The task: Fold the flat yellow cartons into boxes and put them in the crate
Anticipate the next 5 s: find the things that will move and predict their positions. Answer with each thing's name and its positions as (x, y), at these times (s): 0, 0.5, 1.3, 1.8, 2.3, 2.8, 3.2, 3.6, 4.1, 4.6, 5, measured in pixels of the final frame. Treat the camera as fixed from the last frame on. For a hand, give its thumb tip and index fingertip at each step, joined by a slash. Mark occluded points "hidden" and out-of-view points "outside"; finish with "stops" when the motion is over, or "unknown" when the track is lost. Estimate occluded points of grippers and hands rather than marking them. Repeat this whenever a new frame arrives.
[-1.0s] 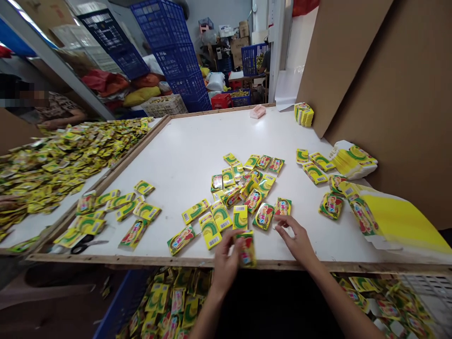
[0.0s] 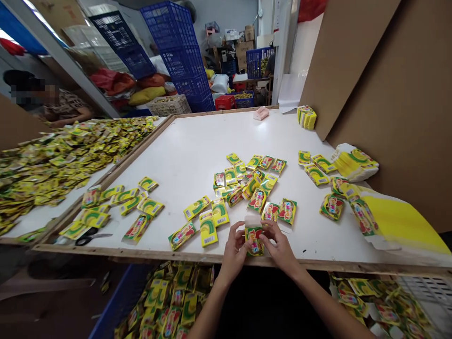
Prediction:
yellow carton: (270, 213) (270, 213) (270, 213) (267, 215) (261, 238) (263, 242) (264, 242) (263, 241) hidden hidden hidden
yellow carton: (182, 235) (182, 235) (182, 235) (182, 235) (182, 235) (182, 235) (182, 235) (182, 235) (182, 235) (210, 228) (254, 228)
left hand: (253, 239)/(245, 223) (254, 232)/(251, 222) (250, 232)/(251, 228) (197, 255)/(197, 249) (260, 238)/(255, 223) (259, 232)/(259, 224) (262, 230)/(263, 227) (263, 232)/(265, 229) (176, 256)/(172, 246) (214, 232)/(200, 221) (263, 242)/(249, 224)
right hand: (261, 235)/(259, 223) (259, 228)/(255, 221) (262, 229)/(256, 227) (266, 220)/(267, 208) (268, 233)/(268, 222) (269, 227)/(265, 222) (266, 230)/(263, 227) (268, 232)/(264, 231) (268, 230)/(265, 230) (260, 235)/(257, 234) (263, 228)/(267, 215)

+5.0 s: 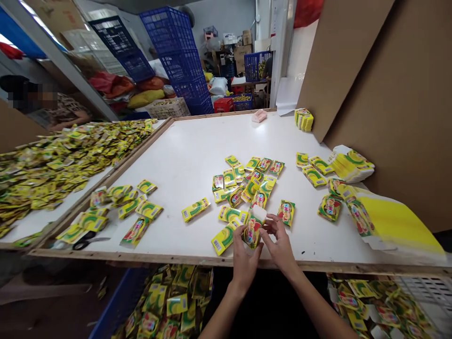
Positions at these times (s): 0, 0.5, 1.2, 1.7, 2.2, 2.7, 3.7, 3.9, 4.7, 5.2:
yellow carton: (252, 231) (270, 243) (270, 242) (270, 245) hidden hidden hidden hidden hidden hidden
yellow carton: (225, 238) (225, 238) (225, 238) (225, 238) (226, 239) (256, 242) (261, 244) (261, 246) hidden hidden
yellow carton: (196, 209) (196, 209) (196, 209) (196, 209) (196, 209) (196, 209) (196, 209) (196, 209) (198, 208) (245, 241)
left hand: (262, 245)/(247, 227) (268, 236)/(269, 232) (269, 230)/(268, 228) (270, 237)/(272, 233) (224, 247)/(215, 228) (253, 236)/(248, 225) (260, 231)/(261, 231) (260, 235)/(261, 233) (205, 221)/(196, 207) (241, 236)/(233, 224)
right hand: (261, 230)/(265, 217) (275, 233)/(271, 231) (274, 230)/(272, 225) (275, 235)/(272, 234) (263, 233)/(260, 232) (264, 235)/(263, 227) (266, 231)/(264, 231) (267, 234)/(263, 234) (266, 235)/(262, 234) (259, 239)/(257, 230)

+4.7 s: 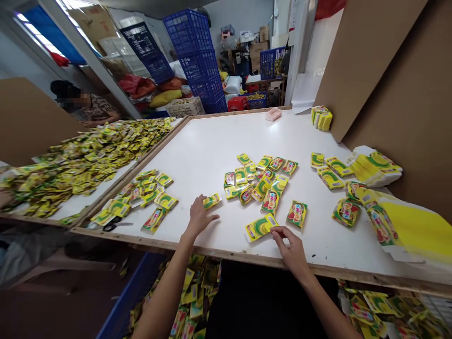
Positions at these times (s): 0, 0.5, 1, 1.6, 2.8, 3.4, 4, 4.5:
yellow carton: (210, 202) (254, 237) (266, 240) (265, 243) (266, 239) (265, 239) (263, 240) hidden
left hand: (216, 215)/(208, 201) (250, 231)/(243, 219) (265, 235)/(264, 231) (262, 234)/(263, 229) (265, 227)/(267, 230) (263, 228)/(266, 227) (261, 234)/(262, 228) (193, 247)/(190, 242)
right hand: (275, 233)/(271, 232) (268, 236)/(266, 228) (273, 232)/(268, 232) (269, 234)/(265, 231) (269, 230)/(265, 230) (272, 232)/(267, 229) (273, 235)/(268, 229) (251, 236)/(248, 218)

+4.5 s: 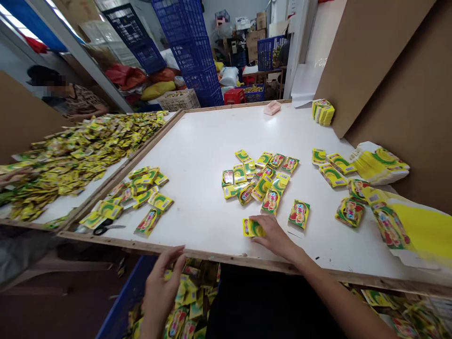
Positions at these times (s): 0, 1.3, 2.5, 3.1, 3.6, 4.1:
yellow carton: (254, 227) (270, 244) hidden hidden hidden hidden
yellow carton: (299, 214) (299, 214) (292, 215) (281, 238) (282, 243) (281, 243)
left hand: (189, 254)/(186, 247) (268, 229)/(268, 226) (215, 241)/(214, 235) (278, 238)/(271, 222) (278, 234)/(273, 221) (279, 229)/(278, 225)
right hand: (251, 239)/(248, 219) (273, 230)/(270, 227) (287, 215)/(284, 214) (287, 235)/(287, 226) (286, 229)/(282, 224) (283, 228)/(280, 226)

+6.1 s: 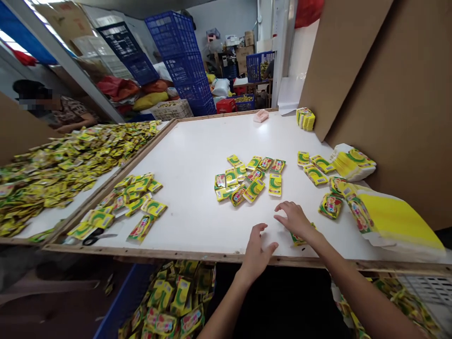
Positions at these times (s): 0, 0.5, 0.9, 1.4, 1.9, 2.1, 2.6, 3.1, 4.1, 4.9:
yellow carton: (300, 235) (303, 247) (275, 241) (275, 236) (277, 236) (277, 236) (276, 237) (268, 237) hidden hidden
yellow carton: (254, 190) (254, 190) (254, 190) (254, 190) (254, 190) (254, 190) (254, 190) (254, 190) (256, 233) (262, 239)
left hand: (272, 244)/(266, 227) (286, 257)/(279, 241) (274, 241)/(270, 225) (272, 230)/(271, 220) (273, 226)/(274, 223) (273, 228)/(274, 224) (274, 233)/(272, 224) (262, 233)/(262, 225) (254, 228)/(245, 214) (260, 227)/(260, 224)
right hand: (277, 216)/(276, 214) (296, 236)/(300, 235) (284, 233)/(289, 227) (282, 223)/(279, 220) (279, 225)/(277, 224) (280, 226)/(277, 227) (283, 230)/(279, 224) (282, 230)/(279, 222) (261, 221)/(255, 218) (266, 226)/(262, 225)

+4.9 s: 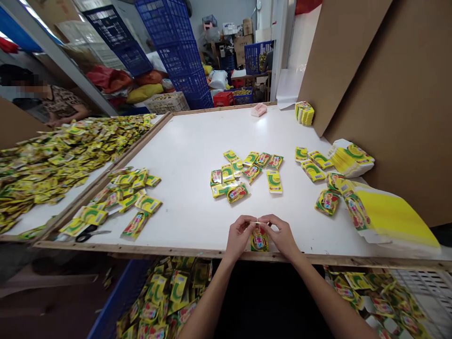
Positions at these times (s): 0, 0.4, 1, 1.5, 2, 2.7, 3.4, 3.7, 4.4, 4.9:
yellow carton: (258, 236) (259, 235) (193, 256) hidden hidden hidden hidden hidden hidden hidden
yellow carton: (237, 193) (237, 193) (237, 193) (236, 207) (255, 234) (255, 236) (256, 235) (255, 236) hidden hidden
yellow carton: (275, 182) (275, 182) (275, 182) (275, 182) (275, 182) (275, 182) (275, 182) (275, 182) (256, 206) (258, 234)
left hand: (256, 225)/(256, 221) (257, 221)/(257, 220) (193, 244)/(193, 240) (216, 231)/(210, 220) (254, 232)/(253, 222) (254, 224)/(254, 222) (254, 220)/(254, 220) (252, 227)/(253, 227) (227, 228)/(221, 217) (258, 228)/(257, 220)
right hand: (262, 223)/(258, 223) (261, 219)/(260, 221) (258, 212)/(256, 209) (245, 203)/(246, 205) (258, 223)/(256, 225) (258, 223)/(255, 223) (258, 220)/(254, 222) (261, 224)/(257, 225) (263, 195)/(261, 198) (264, 223)/(261, 221)

